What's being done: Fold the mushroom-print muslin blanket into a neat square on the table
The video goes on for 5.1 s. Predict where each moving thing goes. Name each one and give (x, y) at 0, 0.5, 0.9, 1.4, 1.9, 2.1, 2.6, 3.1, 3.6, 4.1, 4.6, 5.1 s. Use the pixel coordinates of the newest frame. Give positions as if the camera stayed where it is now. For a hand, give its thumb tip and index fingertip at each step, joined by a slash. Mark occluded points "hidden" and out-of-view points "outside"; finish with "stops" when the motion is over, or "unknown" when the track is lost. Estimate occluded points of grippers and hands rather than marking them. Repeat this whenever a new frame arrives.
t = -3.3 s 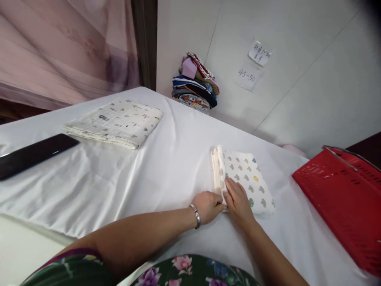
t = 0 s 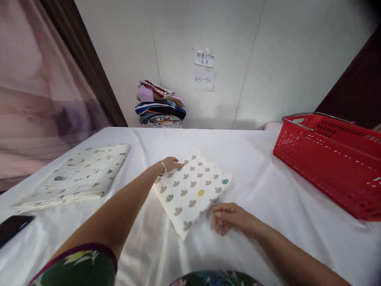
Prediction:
left hand: (184, 165)/(178, 160) (207, 188)/(206, 175) (209, 192)/(208, 181) (209, 214)/(207, 190) (187, 231)/(199, 209) (186, 236)/(200, 212) (171, 181)/(170, 174) (175, 169)/(173, 173) (175, 169)/(173, 173) (171, 169)/(172, 174) (166, 171)/(166, 179) (165, 171)/(166, 179)
right hand: (216, 214)/(211, 215) (231, 175)/(232, 182) (229, 176)/(230, 179) (230, 177)/(229, 179) (229, 179)/(228, 181) (228, 179)/(229, 182) (227, 179)/(228, 182) (225, 176)/(225, 172) (197, 153)/(201, 157) (199, 153)/(202, 157) (200, 152)/(202, 158) (206, 156)/(207, 158)

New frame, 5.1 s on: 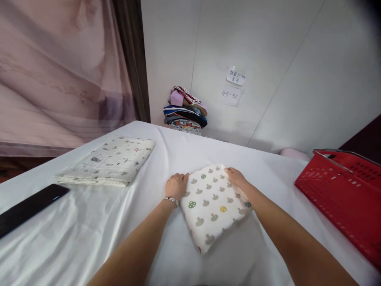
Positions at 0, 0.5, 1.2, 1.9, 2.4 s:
mushroom-print muslin blanket: (214, 204) (217, 204) (228, 204) (240, 210) (244, 212)
left hand: (188, 174)/(185, 183) (190, 177)/(188, 186) (213, 175)/(206, 178) (220, 195)/(216, 201) (226, 193)/(220, 196)
right hand: (226, 169)/(226, 171) (238, 186)/(240, 182) (258, 204)/(265, 200) (263, 206)/(268, 196) (262, 201)/(270, 187)

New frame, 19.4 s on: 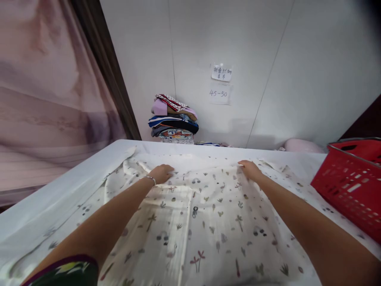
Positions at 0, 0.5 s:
left hand: (172, 174)/(175, 171) (167, 161)/(167, 163)
right hand: (243, 167)/(238, 164) (245, 170)/(244, 172)

